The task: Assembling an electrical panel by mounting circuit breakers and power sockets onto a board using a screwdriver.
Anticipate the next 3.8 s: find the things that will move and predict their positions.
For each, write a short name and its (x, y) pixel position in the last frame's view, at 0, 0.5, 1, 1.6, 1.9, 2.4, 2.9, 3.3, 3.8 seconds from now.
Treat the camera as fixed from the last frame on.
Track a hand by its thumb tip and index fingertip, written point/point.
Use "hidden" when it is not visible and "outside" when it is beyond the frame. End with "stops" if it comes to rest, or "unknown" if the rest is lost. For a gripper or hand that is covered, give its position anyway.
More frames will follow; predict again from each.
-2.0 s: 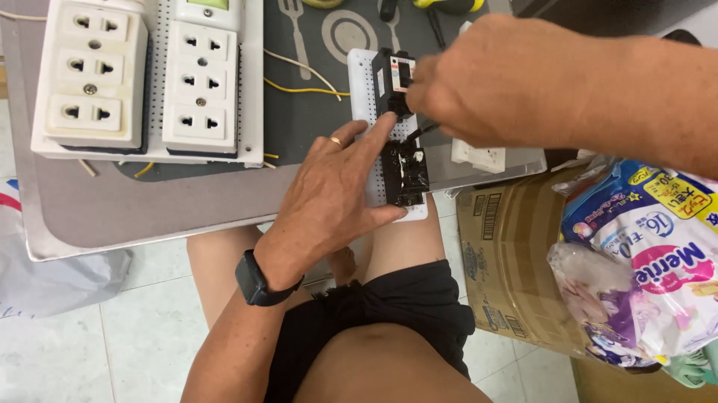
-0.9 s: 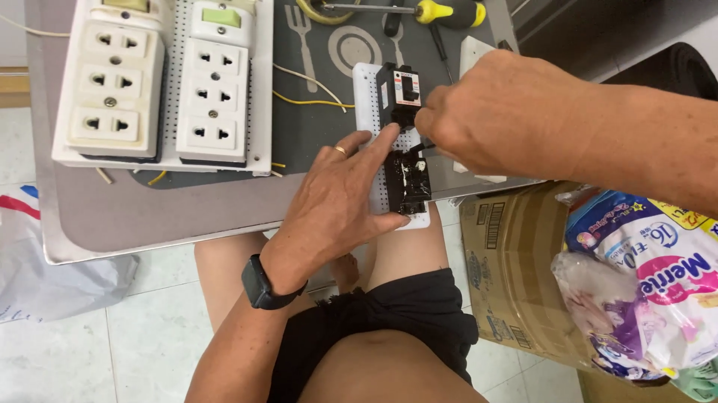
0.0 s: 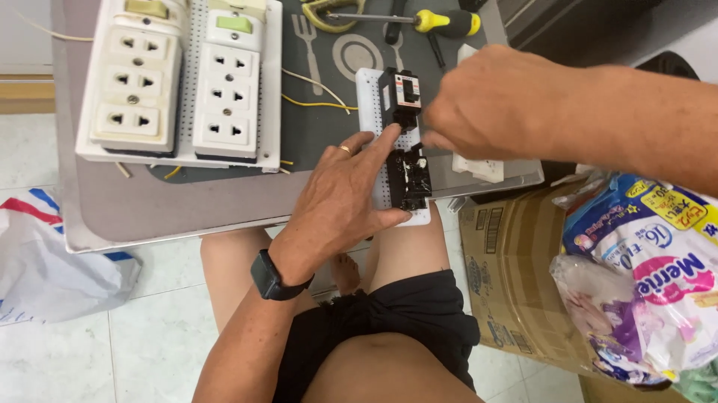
slim black and silver screwdriver: (421, 146) (421, 140) (480, 147) (437, 185) hidden hidden hidden hidden (433, 187)
left hand: (402, 218)/(393, 127) (402, 217)/(394, 125) (404, 207)/(403, 132) stops
right hand: (433, 143)/(467, 122) (439, 131)/(465, 120) (480, 146)/(524, 143) (484, 179)/(484, 189) (471, 182)/(488, 213) (464, 174)/(450, 173) (455, 191)/(454, 170) (456, 180)/(457, 178) (445, 190)/(487, 180)

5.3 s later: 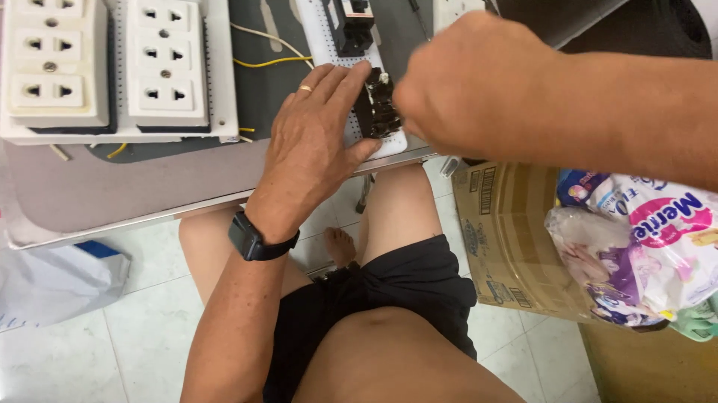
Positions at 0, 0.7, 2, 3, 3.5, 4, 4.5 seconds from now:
slim black and silver screwdriver: hidden (407, 121) hidden (410, 124) (531, 49) (524, 50) (526, 75)
white perforated board with two mounted breakers: (355, 71) (357, 70) (357, 69) (360, 69) (363, 83) (343, 71) (302, 47)
left hand: (371, 147)/(365, 68) (370, 145)/(362, 69) (368, 147)/(363, 69) (372, 145)/(371, 68) (391, 160)/(384, 67) (369, 146)/(392, 57) (327, 131)/(344, 21)
right hand: (452, 112)/(457, 115) (405, 109)/(457, 118) (449, 105)/(410, 105) (421, 126)/(465, 116) (533, 65)/(524, 77) (526, 65)/(517, 65) (519, 72)/(516, 66)

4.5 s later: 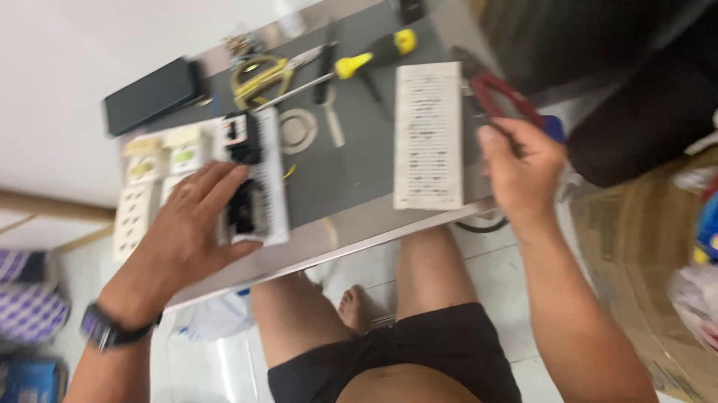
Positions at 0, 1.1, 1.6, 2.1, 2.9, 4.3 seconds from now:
slim black and silver screwdriver: (500, 130) (483, 105) (487, 110) (529, 119) (536, 121) (541, 123)
white perforated board with two mounted breakers: (251, 177) (273, 201) stops
cream perforated mounting board: (429, 137) (347, 164) (365, 181) stops
black circuit breaker with white label: (408, 9) (408, 9) (408, 9) (385, 36) (356, 125) (363, 138)
left hand: (260, 241)/(246, 168) (400, 199)/(348, 167) (407, 17)/outside (385, 45)/(368, 40) (359, 153)/(368, 105) (371, 168)/(371, 109)
right hand: (487, 130)/(488, 121) (485, 121)/(486, 110) (488, 125)/(495, 116) (531, 135)/(534, 124) (540, 137)/(540, 127) (543, 139)/(538, 133)

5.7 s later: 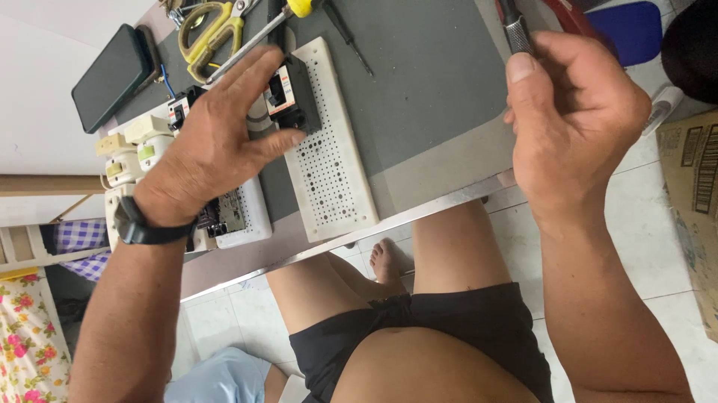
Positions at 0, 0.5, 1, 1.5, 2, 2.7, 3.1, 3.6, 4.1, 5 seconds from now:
slim black and silver screwdriver: (517, 34) (518, 37) (522, 39) (525, 40) (525, 40) (526, 40) (526, 45) (527, 45) (508, 53) (352, 130)
black circuit breaker with white label: (291, 95) (287, 96) (278, 88) (269, 81) (269, 85) (273, 87) (289, 96) (292, 98) (296, 98) (289, 98)
left hand: (299, 140)/(273, 49) (299, 148)/(280, 110) (278, 137)/(241, 37) (266, 124)/(248, 40) (268, 128)/(245, 44) (276, 128)/(244, 42) (293, 144)/(252, 47) (299, 144)/(255, 50) (303, 140)/(278, 60) (301, 140)/(275, 62)
right hand: (522, 57)/(519, 45) (521, 59)/(521, 46) (525, 62)/(523, 55) (530, 60)/(525, 55) (530, 59)/(527, 56) (532, 59)/(524, 57) (531, 63)/(526, 45) (533, 64)/(528, 36) (511, 70)/(515, 50) (357, 116)/(367, 127)

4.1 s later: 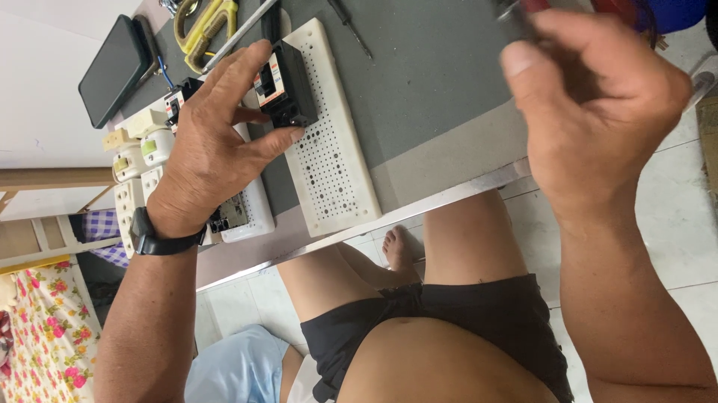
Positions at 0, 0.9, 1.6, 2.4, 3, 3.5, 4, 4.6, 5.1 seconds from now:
slim black and silver screwdriver: (517, 25) (347, 119) (357, 117) (407, 107) (274, 135) (262, 140) (270, 125) (277, 111) hidden
black circuit breaker with white label: (286, 86) (279, 87) (283, 86) (286, 89) (274, 97) (275, 95) (267, 109) (274, 94) (264, 112)
left hand: (297, 131)/(263, 46) (295, 131)/(260, 48) (298, 132)/(260, 50) (302, 136)/(261, 57) (297, 138)/(255, 59) (298, 138)/(258, 57) (287, 143)/(252, 70) (296, 137)/(254, 58) (291, 128)/(267, 86)
right hand: (520, 46)/(525, 20) (352, 104)/(363, 115) (374, 98)/(388, 119) (429, 102)/(394, 96) (264, 116)/(278, 135) (260, 114)/(282, 144) (295, 40)/(329, 67) (280, 100)/(306, 112) (321, 52)/(286, 55)

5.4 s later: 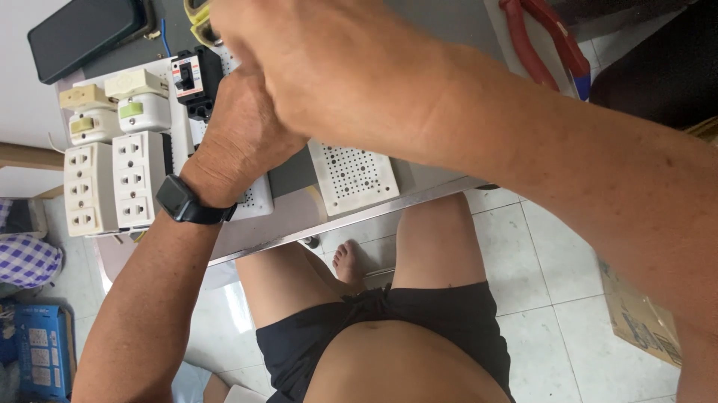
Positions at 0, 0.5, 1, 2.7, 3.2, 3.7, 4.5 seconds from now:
left hand: (306, 102)/(295, 93) (320, 104)/(308, 91) (304, 109)/(274, 116) (322, 98)/(315, 66) (329, 99)/(309, 63) (338, 104)/(327, 38) (312, 110)/(303, 26)
right hand: (286, 67)/(274, 74) (220, 101)/(187, 109) (279, 89)/(229, 98) unknown

